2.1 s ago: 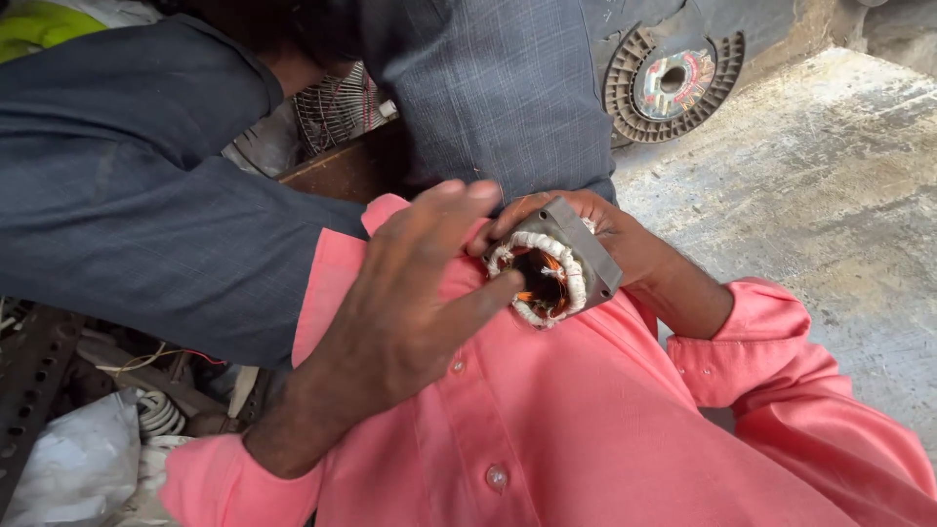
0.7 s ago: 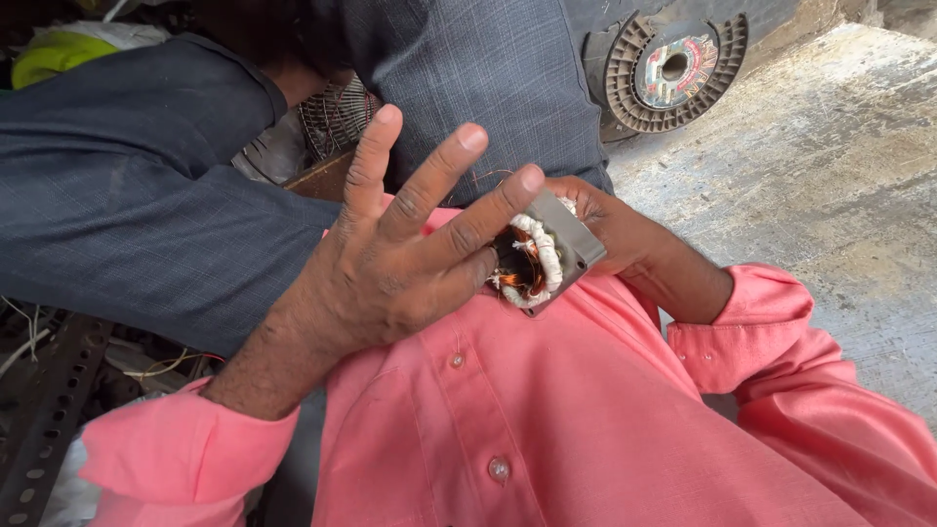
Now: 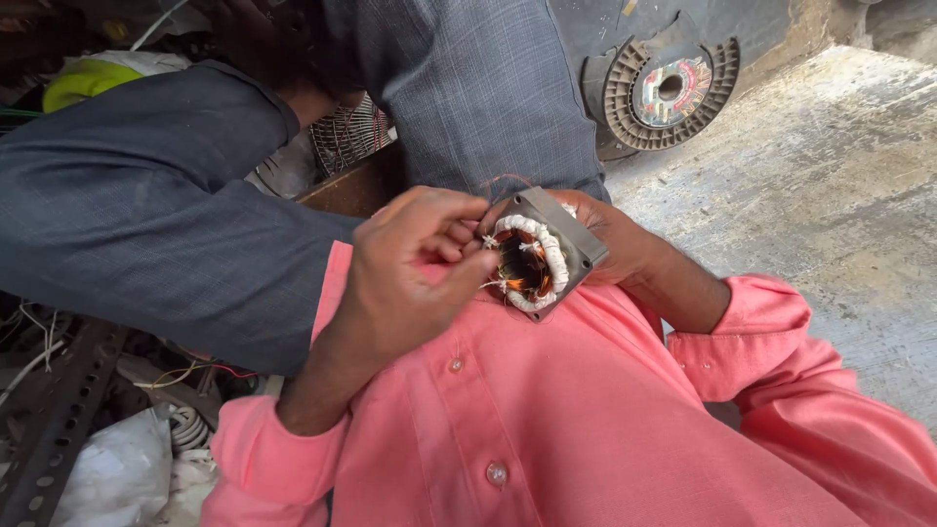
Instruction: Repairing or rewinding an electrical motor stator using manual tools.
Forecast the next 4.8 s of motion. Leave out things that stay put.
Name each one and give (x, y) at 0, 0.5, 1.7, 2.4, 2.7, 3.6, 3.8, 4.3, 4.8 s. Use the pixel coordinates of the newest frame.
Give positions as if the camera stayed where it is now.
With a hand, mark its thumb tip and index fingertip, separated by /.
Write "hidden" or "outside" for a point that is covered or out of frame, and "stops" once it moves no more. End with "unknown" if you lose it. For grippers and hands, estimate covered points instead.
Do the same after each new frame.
grey motor stator with copper and white windings: (542, 255) (535, 257) (455, 160) (452, 172) (459, 166) (471, 177) (465, 165) (462, 157) (479, 141)
left hand: (487, 248)/(479, 202) (496, 245)/(499, 214) (402, 208)/(384, 131) (437, 226)/(382, 60) (449, 222)/(405, 58) (491, 248)/(442, 82) (462, 242)/(426, 80) (462, 227)/(390, 102) (474, 231)/(382, 102)
right hand: (549, 268)/(496, 227) (536, 260)/(506, 227) (536, 204)/(520, 174) (501, 205)/(501, 173) (490, 200)/(503, 170) (517, 202)/(507, 174) (505, 203)/(510, 174) (500, 194)/(504, 168) (523, 156)/(532, 145)

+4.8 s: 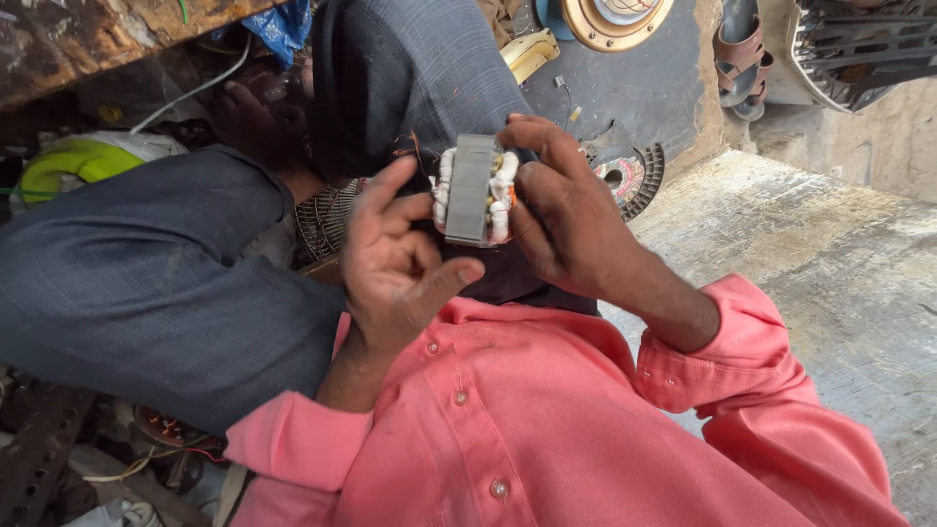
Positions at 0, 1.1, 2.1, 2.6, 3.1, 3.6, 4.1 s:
grey motor stator with copper and white windings: (474, 190) (488, 194) (496, 204) (500, 203) (492, 201) stops
left hand: (472, 265)/(392, 160) (490, 264)/(422, 148) (501, 270)/(441, 178) (502, 265)/(442, 176) (493, 260)/(422, 155) (498, 260)/(436, 176) (508, 267)/(454, 159)
right hand: (510, 203)/(516, 195) (513, 207)/(492, 192) (520, 211)/(493, 201) (523, 207)/(501, 193) (516, 209)/(495, 193) (516, 196)/(498, 185) (518, 215)/(513, 196)

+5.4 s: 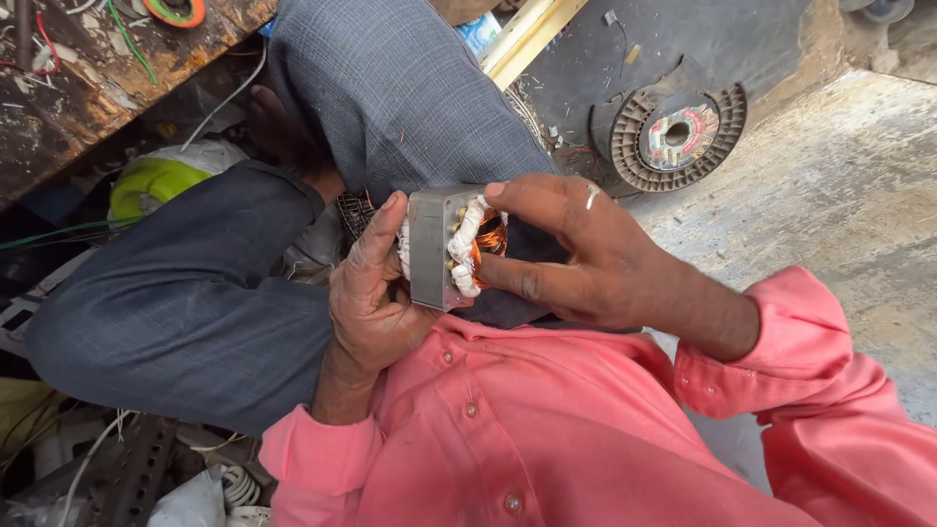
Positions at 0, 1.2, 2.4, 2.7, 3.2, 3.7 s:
grey motor stator with copper and white windings: (449, 246) (445, 237) (501, 192) (501, 172) (481, 113) (476, 124)
left hand: (471, 295)/(395, 196) (468, 286)/(387, 185) (494, 239)/(461, 162) (504, 231)/(463, 144) (438, 74)/(486, 82) (439, 104)/(451, 50)
right hand: (516, 279)/(484, 265) (525, 251)/(500, 223) (532, 223)/(527, 201) (533, 202)/(532, 186) (552, 201)/(534, 175) (538, 228)/(509, 197)

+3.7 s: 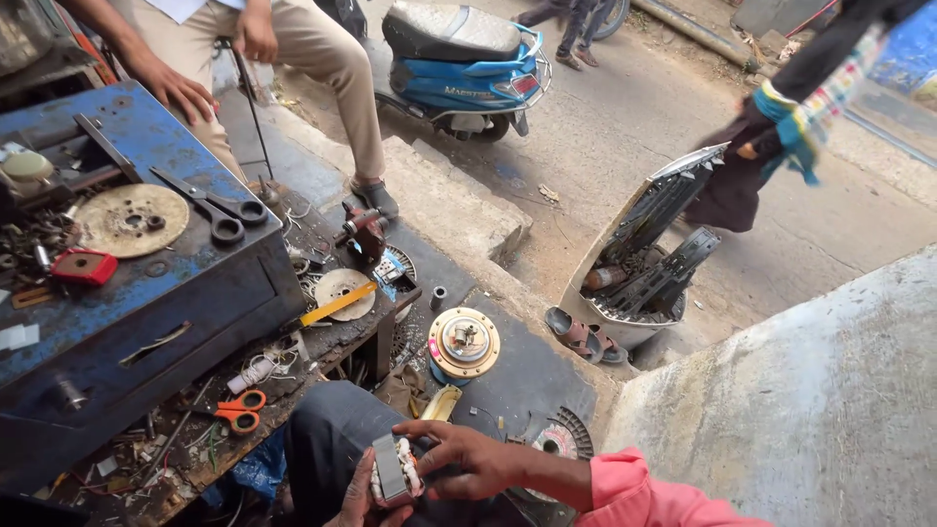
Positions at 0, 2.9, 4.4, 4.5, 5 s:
grey motor stator with copper and white windings: (395, 468) (393, 491) (382, 481) (380, 480) (378, 492)
left hand: (377, 474)/(381, 446) (413, 517)/(383, 486) (396, 522)/(346, 463) stops
right hand: (435, 499)/(409, 483) (429, 507)/(422, 483) (407, 501)/(404, 471) (404, 501)/(403, 469) (413, 509)/(404, 485)

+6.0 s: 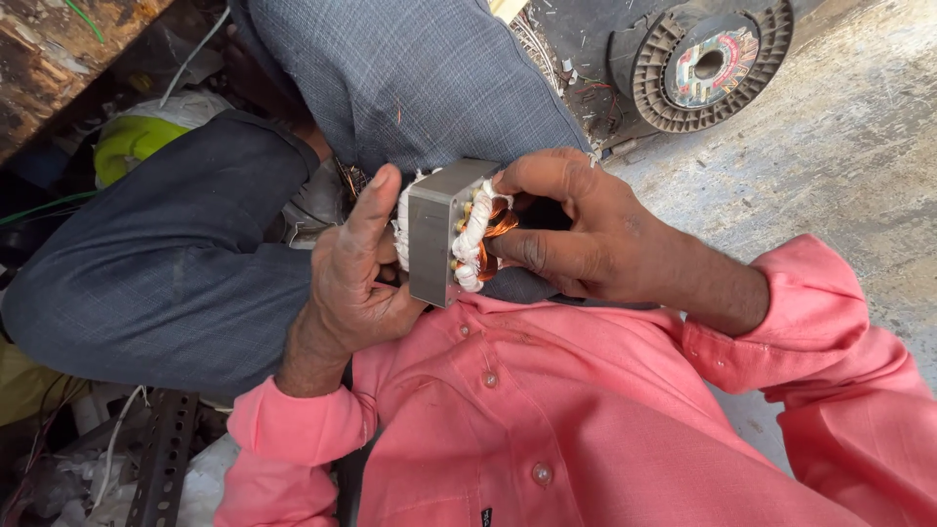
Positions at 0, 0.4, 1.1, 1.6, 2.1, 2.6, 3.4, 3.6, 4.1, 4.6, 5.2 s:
grey motor stator with copper and white windings: (449, 231) (444, 232) (440, 232) (449, 228) (432, 226) (439, 232) (437, 225) (432, 228) (434, 229) (429, 234) (433, 238)
left hand: (453, 271)/(383, 165) (455, 273)/(372, 184) (461, 282)/(367, 199) (456, 269)/(380, 184) (462, 272)/(326, 182) (453, 306)/(326, 161) (471, 284)/(361, 182) (454, 283)/(305, 192) (454, 280)/(289, 208) (454, 276)/(342, 197) (448, 279)/(340, 185)
right hand: (517, 264)/(496, 243) (504, 265)/(492, 245) (511, 263)/(487, 243) (520, 248)/(515, 219) (468, 252)/(472, 214) (481, 242)/(474, 215) (480, 226)/(486, 216) (471, 238)/(468, 209) (472, 241)/(473, 214) (478, 241)/(478, 222) (508, 249)/(525, 222)

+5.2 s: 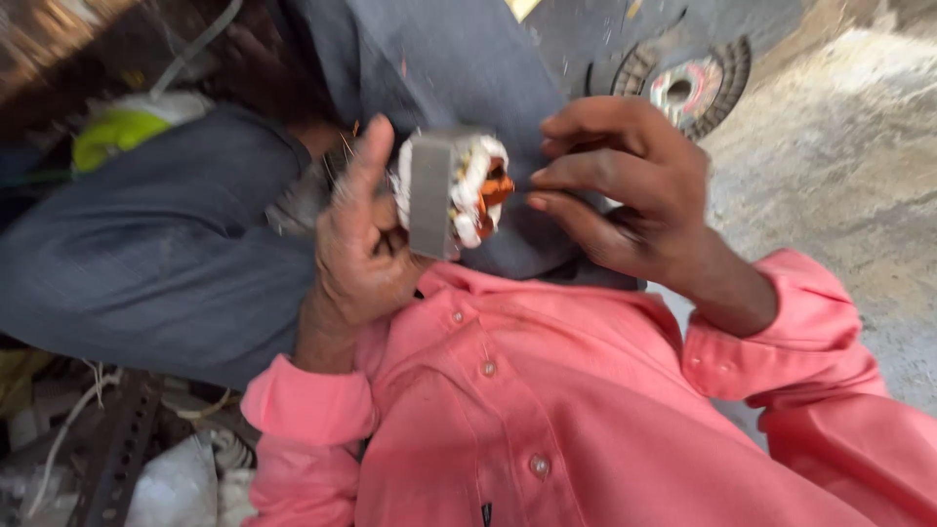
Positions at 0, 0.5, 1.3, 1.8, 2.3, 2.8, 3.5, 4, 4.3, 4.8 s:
grey motor stator with copper and white windings: (451, 192) (450, 188) (454, 182) (456, 178) (457, 182) (459, 177) (458, 179) (463, 188) (469, 181) (457, 182)
left hand: (461, 237)/(370, 130) (457, 240)/(378, 121) (464, 227)/(367, 113) (461, 216)/(384, 118) (461, 223)/(383, 110) (472, 212)/(405, 118) (477, 229)/(394, 118) (470, 219)/(387, 121) (481, 224)/(424, 133) (462, 223)/(376, 110)
right hand: (522, 202)/(541, 174) (491, 235)/(491, 199) (504, 221)/(509, 193) (491, 234)/(505, 191) (496, 233)/(508, 193) (491, 233)/(506, 188) (505, 224)/(510, 202) (510, 208)/(501, 198) (504, 229)/(507, 193) (495, 222)/(511, 192)

